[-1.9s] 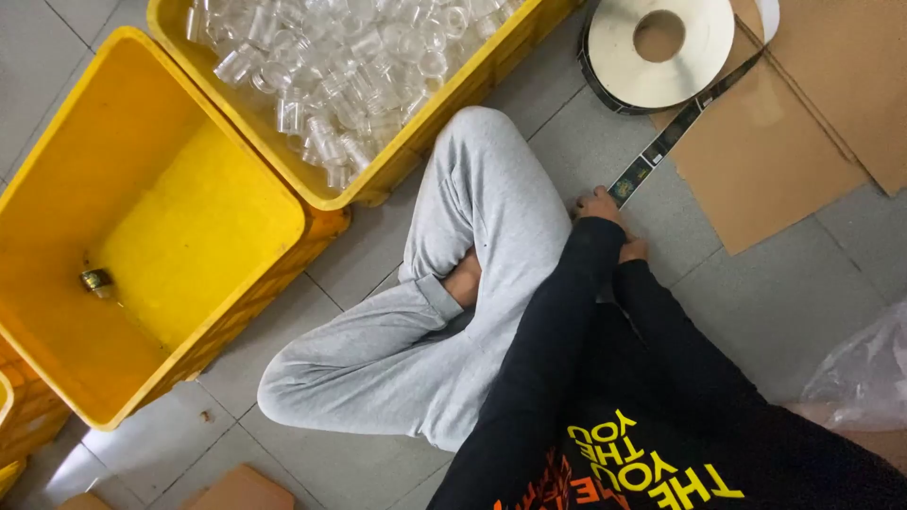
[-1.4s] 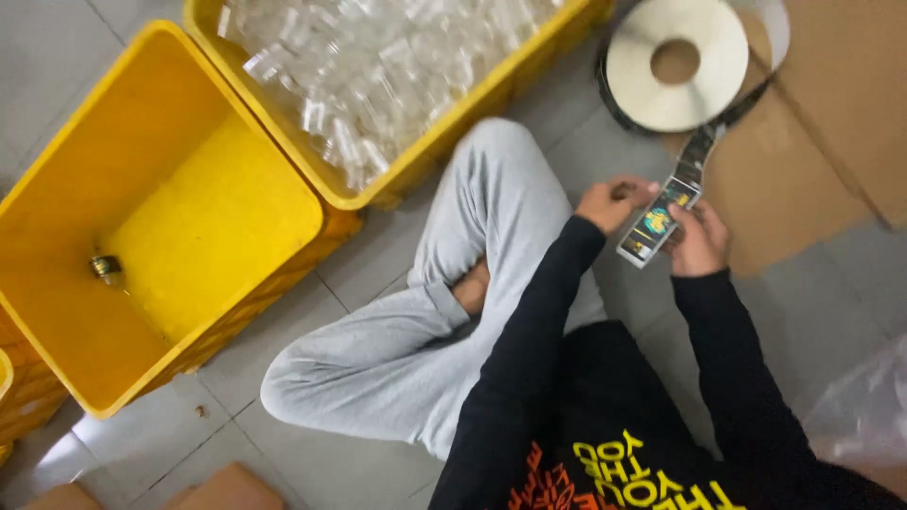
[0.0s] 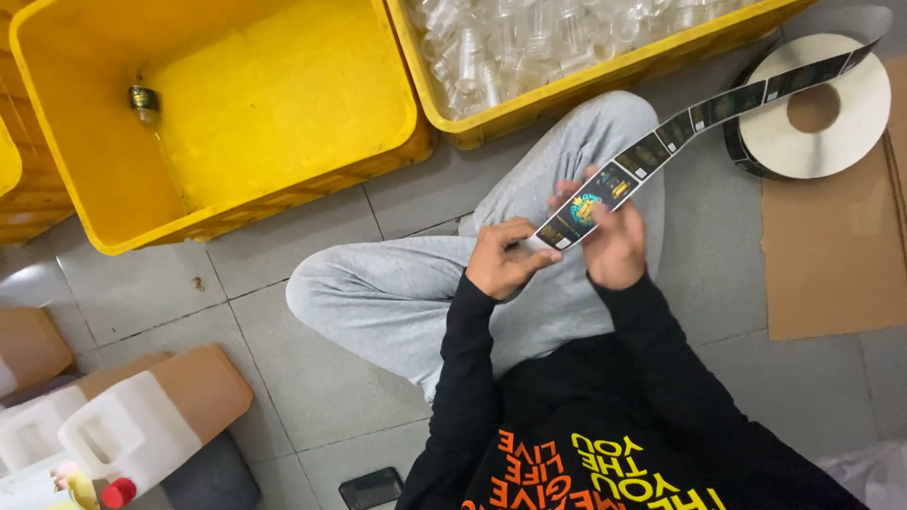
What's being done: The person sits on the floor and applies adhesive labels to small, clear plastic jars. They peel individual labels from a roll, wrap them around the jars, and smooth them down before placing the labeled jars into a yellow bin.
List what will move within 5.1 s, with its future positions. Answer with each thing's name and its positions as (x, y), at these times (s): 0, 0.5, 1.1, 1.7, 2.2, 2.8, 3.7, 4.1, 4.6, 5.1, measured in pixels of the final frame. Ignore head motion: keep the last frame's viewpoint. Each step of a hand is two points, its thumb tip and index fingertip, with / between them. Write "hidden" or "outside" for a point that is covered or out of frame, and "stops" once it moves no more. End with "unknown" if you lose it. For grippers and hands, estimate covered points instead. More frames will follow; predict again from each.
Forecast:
label roll's backing strip with black labels: (655, 147) (638, 143) (614, 154) (597, 145) (592, 141) (564, 142) (582, 147) (587, 156) (635, 137) (666, 117)
black adhesive label: (585, 207) (571, 217) (551, 203) (545, 197) (541, 192) (531, 193) (544, 195) (551, 204) (600, 185) (600, 178)
small clear plastic jar: hidden hidden hidden (656, 79) (571, 219) (553, 233) (568, 233) (605, 216) (655, 208) (659, 204)
left hand: (561, 255)/(546, 251) (549, 260)/(546, 250) (520, 242)/(512, 216) (513, 238)/(511, 205) (514, 231)/(514, 200) (512, 231)/(512, 199) (515, 236)/(508, 206) (510, 237)/(500, 205) (496, 241)/(488, 212) (497, 233)/(483, 203)
right hand: (595, 204)/(592, 174) (623, 172)/(592, 162) (631, 66)/(659, 43) (638, 84)/(652, 42) (526, 228)/(531, 213) (520, 228)/(525, 214) (540, 222)/(541, 227) (557, 203)/(569, 215) (648, 178)/(642, 177) (669, 171)/(653, 170)

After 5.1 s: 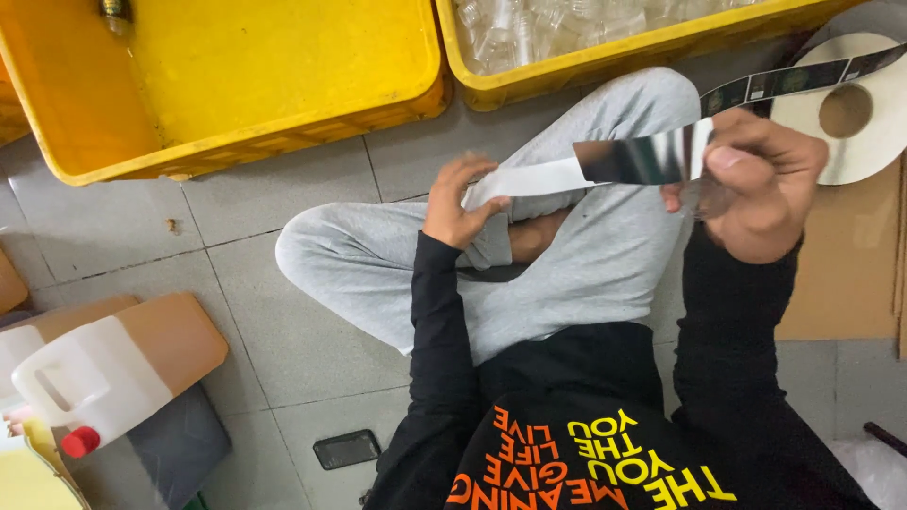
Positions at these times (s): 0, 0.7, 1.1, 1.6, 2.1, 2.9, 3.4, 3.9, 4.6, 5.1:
label roll's backing strip with black labels: (726, 96) (661, 133) stops
black adhesive label: (642, 159) (563, 161) (447, 140) (450, 153) (440, 155) (447, 205) (473, 222) (472, 233) (523, 277) (489, 284)
small clear plastic jar: (704, 195) (633, 183) (617, 132) (575, 162) (571, 128) (588, 137) (614, 166) (595, 172) (594, 177) (606, 190)
left hand: (507, 205)/(494, 171) (505, 200)/(504, 204) (418, 190)/(423, 192) (423, 205)/(423, 212) (422, 210)/(419, 217) (416, 266)/(400, 262) (425, 297)/(411, 296) (429, 313)/(413, 313) (483, 348)/(469, 357) (458, 344)/(446, 351)
right hand: (722, 160)/(704, 157) (656, 144)/(642, 140) (615, 142)/(643, 75) (651, 115)/(553, 158) (615, 119)/(545, 129) (618, 169)/(610, 179) (671, 183)/(583, 130) (626, 197)/(580, 118) (583, 239)/(616, 146) (581, 251)/(632, 167)

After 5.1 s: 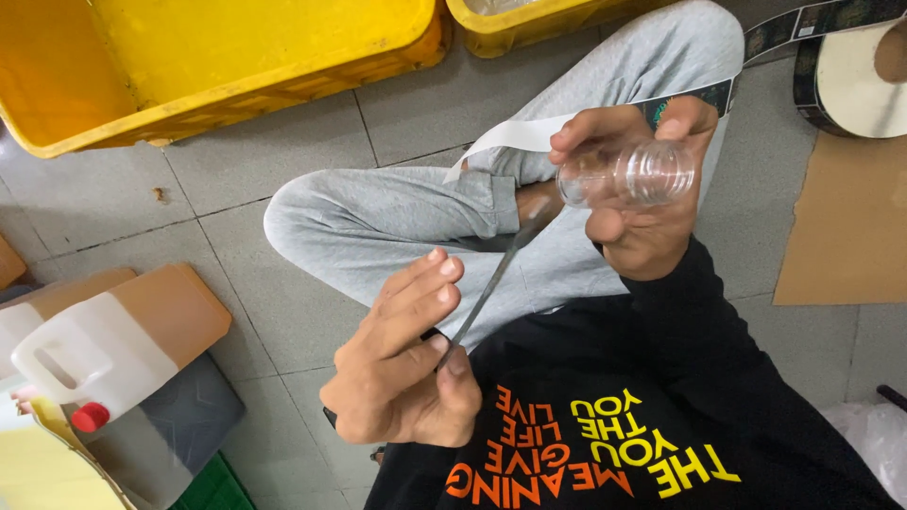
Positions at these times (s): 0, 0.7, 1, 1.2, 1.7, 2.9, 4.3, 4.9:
black adhesive label: (492, 283) (519, 267) (512, 254) (504, 257) (518, 258) (533, 265) (500, 237) (546, 275)
small clear plastic jar: (626, 173) (620, 180) (615, 175) (607, 177) (604, 175) (608, 171) (585, 178) (598, 196)
left hand: (457, 349)/(444, 358) (477, 341)/(467, 351) (471, 329)/(461, 345) (477, 328)/(469, 342) (496, 339)/(484, 349) (509, 346)/(497, 350) (433, 306)/(418, 346) (522, 366)/(497, 384)
right hand: (596, 242)/(658, 145) (580, 239)/(652, 154) (568, 234)/(636, 145) (563, 235)/(631, 146) (561, 230)/(628, 143) (581, 241)/(600, 124) (574, 222)/(567, 135) (578, 264)/(586, 168)

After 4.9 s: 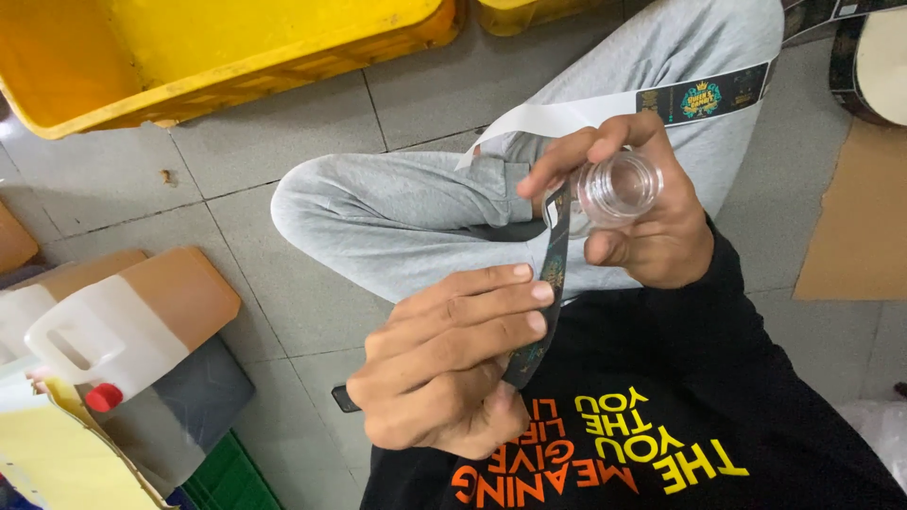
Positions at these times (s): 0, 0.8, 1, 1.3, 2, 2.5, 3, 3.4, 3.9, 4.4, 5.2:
black adhesive label: (551, 276) (575, 270) (583, 262) (569, 262) (492, 268) (478, 279) (470, 271) (474, 260) (421, 297) (460, 253) (498, 288)
small clear plastic jar: (609, 191) (623, 199) (630, 196) (626, 189) (603, 232) (607, 255) (602, 260) (609, 256) (673, 236) (620, 215) (626, 220)
left hand: (524, 373)/(498, 391) (572, 362)/(559, 376) (597, 353)/(583, 359) (534, 361)/(513, 375) (422, 285)/(398, 298) (398, 295)/(379, 304) (390, 279)/(371, 285) (390, 266)/(372, 264) (326, 260)/(309, 263) (390, 295)/(361, 303) (422, 329)/(411, 331)
right hand: (587, 263)/(597, 161) (610, 271)/(588, 169) (629, 270)/(595, 162) (639, 256)/(593, 161) (614, 285)/(568, 217) (635, 303)/(570, 244) (643, 286)/(570, 245) (654, 286)/(578, 247) (732, 251)/(645, 230) (692, 226)/(591, 198) (705, 225)/(602, 199)

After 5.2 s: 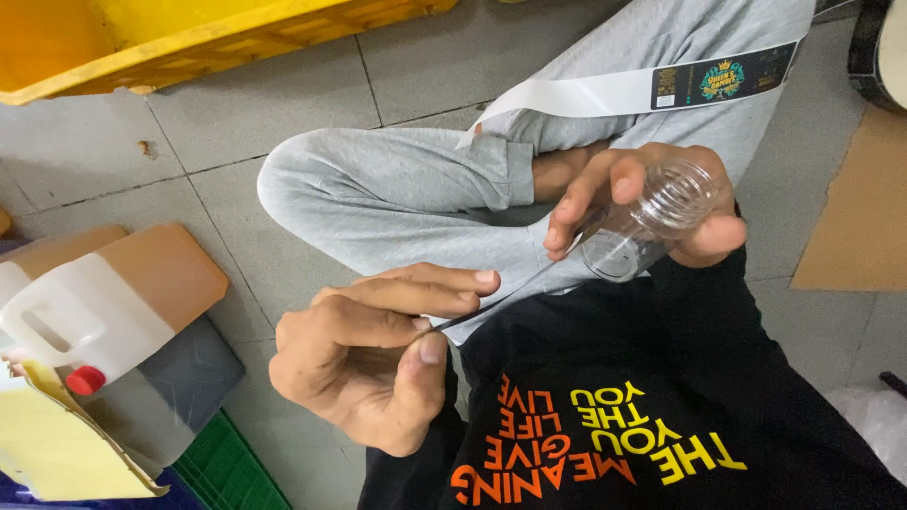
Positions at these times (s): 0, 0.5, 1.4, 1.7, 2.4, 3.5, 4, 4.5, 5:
black adhesive label: (510, 292) (519, 288) (474, 278) (493, 286) (508, 291) (574, 295) (591, 294) (609, 292) (602, 288)
small clear plastic jar: (648, 220) (641, 215) (640, 234) (632, 230) (625, 225) (621, 207) (639, 215) (645, 229) (640, 244)
left hand: (430, 338)/(417, 338) (438, 337)/(422, 339) (385, 318)/(353, 317) (403, 333)/(382, 328) (422, 339)/(404, 344) (570, 413)/(538, 424) (581, 397)/(567, 414) (617, 385)/(600, 404) (615, 404)/(585, 398)
right hand: (733, 229)/(623, 197) (713, 245)/(612, 190) (699, 274)/(630, 213) (691, 273)/(609, 206) (676, 273)/(602, 199) (638, 270)/(601, 173) (654, 294)/(635, 182) (659, 316)/(652, 191) (672, 345)/(636, 208)

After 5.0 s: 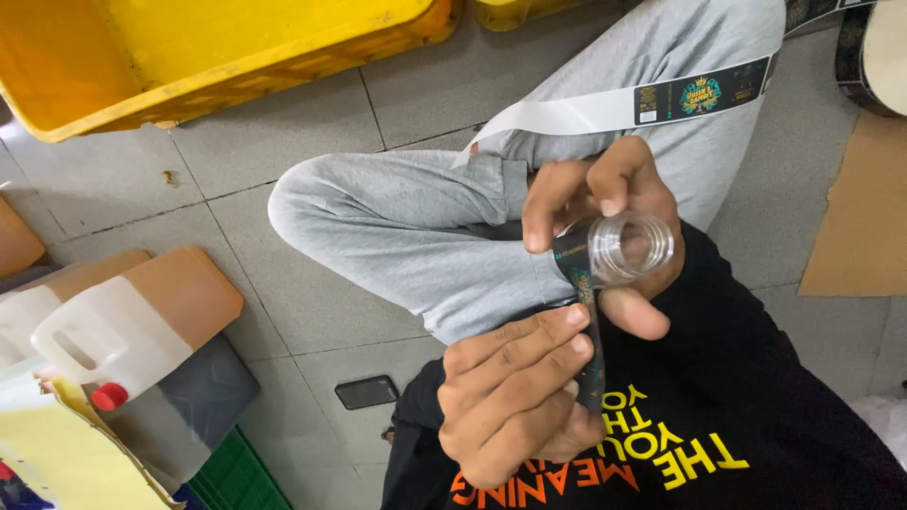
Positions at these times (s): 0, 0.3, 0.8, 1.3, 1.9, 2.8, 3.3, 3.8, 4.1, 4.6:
black adhesive label: (584, 290) (566, 296) (484, 284) (434, 293) (470, 267) (544, 260) (574, 268) (580, 262) (591, 269) (570, 264)
small clear plastic jar: (619, 248) (610, 237) (606, 240) (635, 272) (631, 230) (612, 196) (623, 224) (632, 242) (642, 255) (616, 259)
left hand: (595, 401)/(570, 397) (505, 367)/(493, 384) (401, 321)/(378, 335) (326, 279)/(313, 295) (398, 292)/(377, 305) (515, 357)/(494, 374) (568, 347)/(565, 370) (567, 341)/(562, 355) (574, 348)/(562, 359) (579, 328)/(565, 331)
right hand: (654, 344)/(614, 213) (629, 319)/(593, 203) (629, 292)/(578, 204) (688, 297)/(607, 243) (685, 258)/(604, 194) (630, 263)/(599, 160) (641, 311)/(611, 147) (643, 366)/(595, 210) (662, 304)/(614, 222) (623, 327)/(613, 218)

